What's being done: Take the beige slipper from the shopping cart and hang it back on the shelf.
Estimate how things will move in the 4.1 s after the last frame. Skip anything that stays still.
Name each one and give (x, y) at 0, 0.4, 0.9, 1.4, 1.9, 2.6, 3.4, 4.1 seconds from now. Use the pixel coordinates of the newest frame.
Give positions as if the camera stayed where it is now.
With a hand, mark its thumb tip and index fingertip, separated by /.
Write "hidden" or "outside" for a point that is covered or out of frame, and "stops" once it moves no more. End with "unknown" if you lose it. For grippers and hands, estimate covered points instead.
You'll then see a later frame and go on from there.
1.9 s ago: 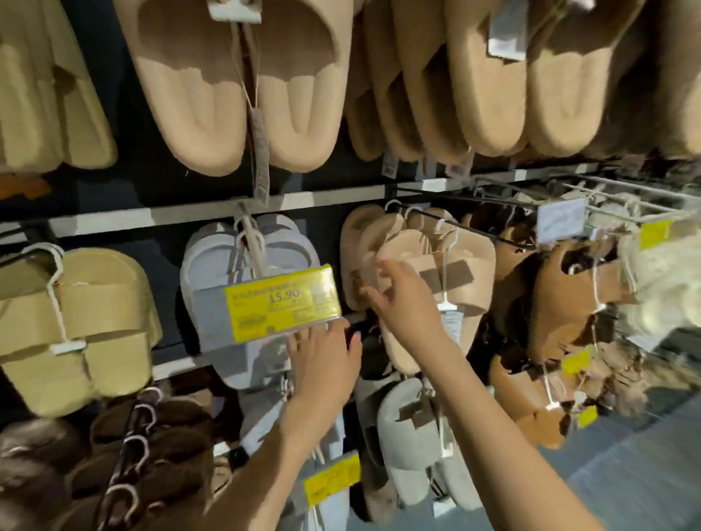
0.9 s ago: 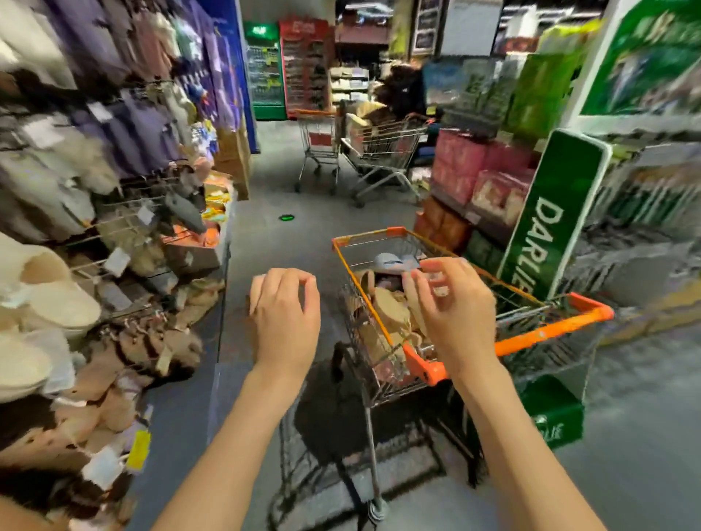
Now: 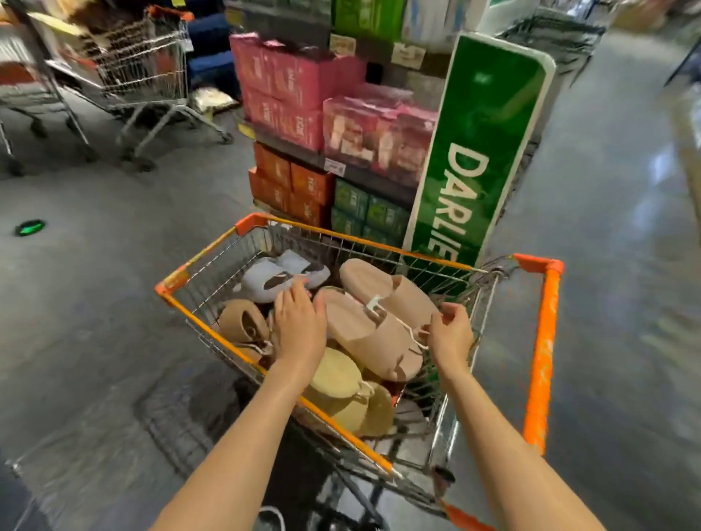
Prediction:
pair of beige slippers: (372, 317) (378, 312) (372, 317) (372, 309) (324, 252) outside hidden hidden
left hand: (316, 289)/(302, 276) (376, 304)/(360, 281) (404, 337)/(386, 294) (384, 315)/(387, 275) (318, 248)/(302, 205) outside unknown
right hand: (440, 314)/(441, 306) (421, 342)/(428, 352) (426, 339)/(431, 354) (432, 326)/(424, 329) (339, 215)/(335, 218) unknown

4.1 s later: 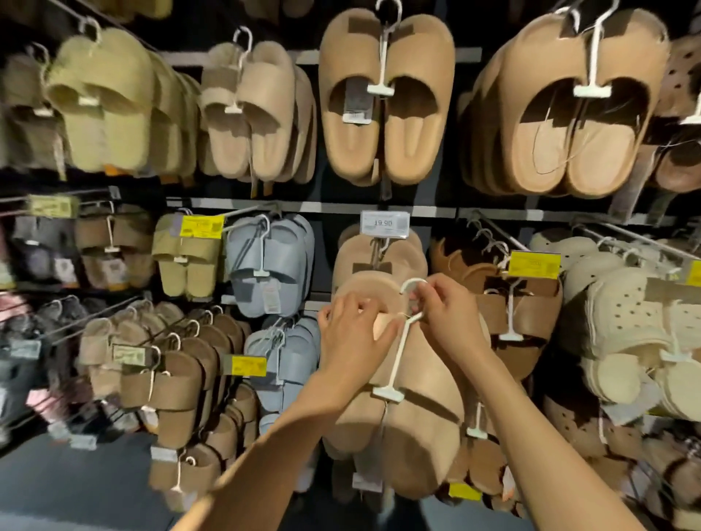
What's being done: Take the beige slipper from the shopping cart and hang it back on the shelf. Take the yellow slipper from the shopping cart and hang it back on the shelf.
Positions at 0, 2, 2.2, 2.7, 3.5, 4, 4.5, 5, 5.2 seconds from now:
pair of beige slippers: (400, 389) (381, 313) (380, 307) (372, 298) stops
left hand: (397, 317)/(380, 317) (360, 259)/(362, 259) (372, 246)/(370, 233) (478, 293)/(468, 294) unknown
right hand: (424, 284)/(418, 301) (393, 254)/(398, 246) (393, 242)/(390, 236) (530, 273)/(547, 266) unknown

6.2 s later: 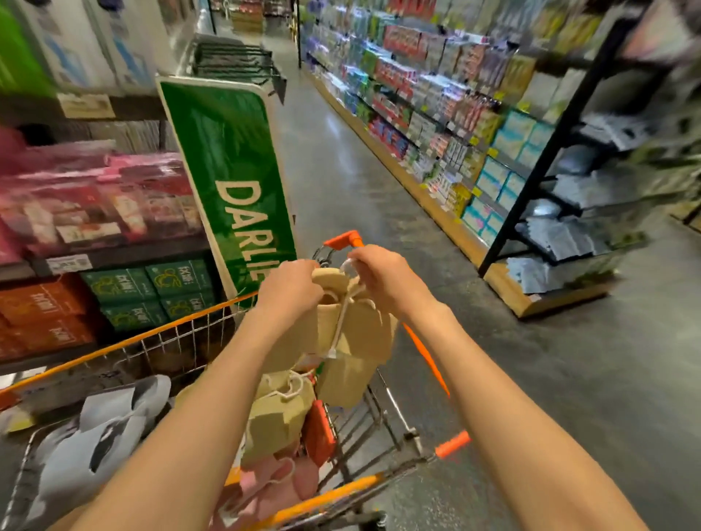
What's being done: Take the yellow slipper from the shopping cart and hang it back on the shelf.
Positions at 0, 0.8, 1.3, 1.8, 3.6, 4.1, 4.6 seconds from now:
pair of yellow slippers: (334, 334) outside outside outside hidden hidden hidden
left hand: (313, 282)/(321, 277) outside outside outside unknown
right hand: (359, 263)/(347, 259) outside outside outside unknown

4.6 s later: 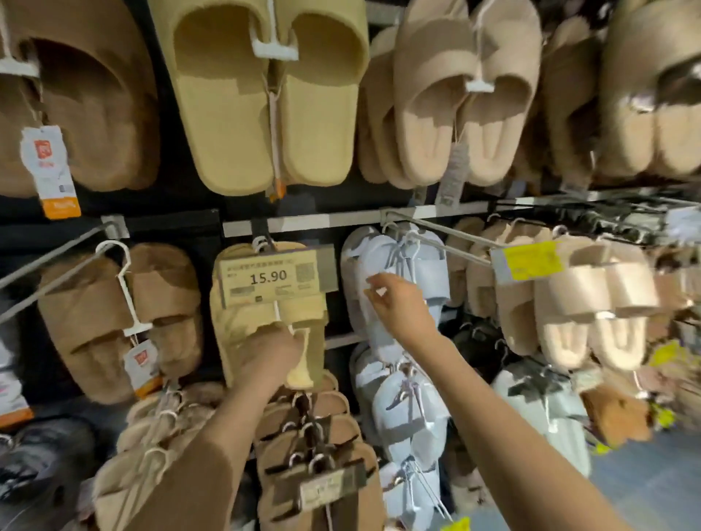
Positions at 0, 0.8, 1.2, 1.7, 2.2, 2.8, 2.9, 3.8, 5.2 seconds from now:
left hand: (297, 320)/(278, 332) outside outside outside outside outside outside unknown
right hand: (369, 292)/(369, 282) outside outside outside outside outside outside unknown

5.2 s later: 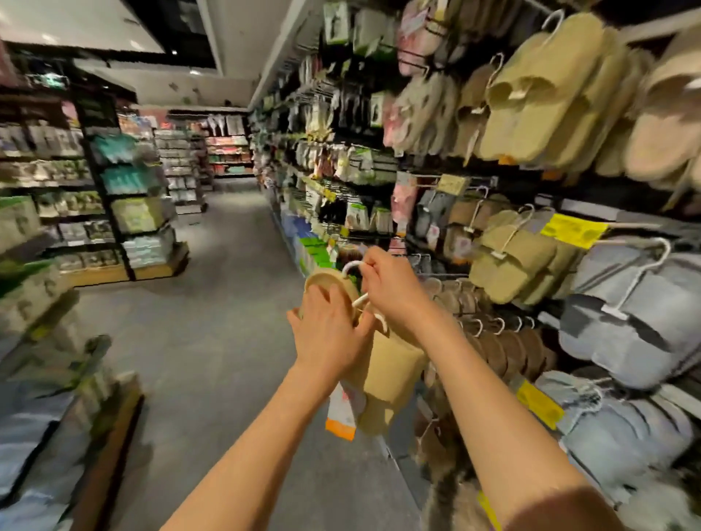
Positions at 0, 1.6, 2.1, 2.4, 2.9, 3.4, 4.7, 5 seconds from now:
pair of yellow slippers: (372, 359) (474, 235) (468, 231) (464, 229) (457, 226) hidden hidden hidden
right hand: (363, 261)/(364, 276) (518, 194)/(527, 198) unknown

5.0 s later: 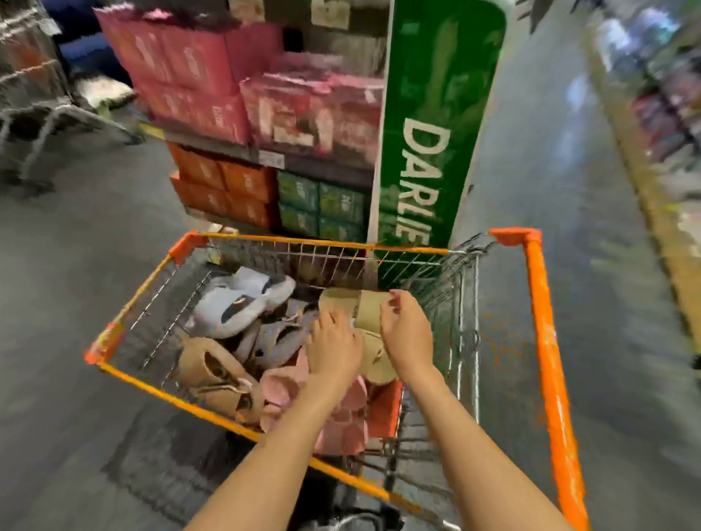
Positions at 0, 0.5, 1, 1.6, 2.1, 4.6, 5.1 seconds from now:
pair of yellow slippers: (365, 328) (364, 327) (365, 326) (391, 283) outside hidden hidden
left hand: (351, 327)/(335, 311) (360, 336)/(345, 309) (382, 344)/(376, 311) (403, 308)/(410, 263) outside unknown
right hand: (386, 306)/(386, 292) (392, 342)/(397, 337) (398, 344)/(401, 354) (435, 262)/(433, 270) unknown

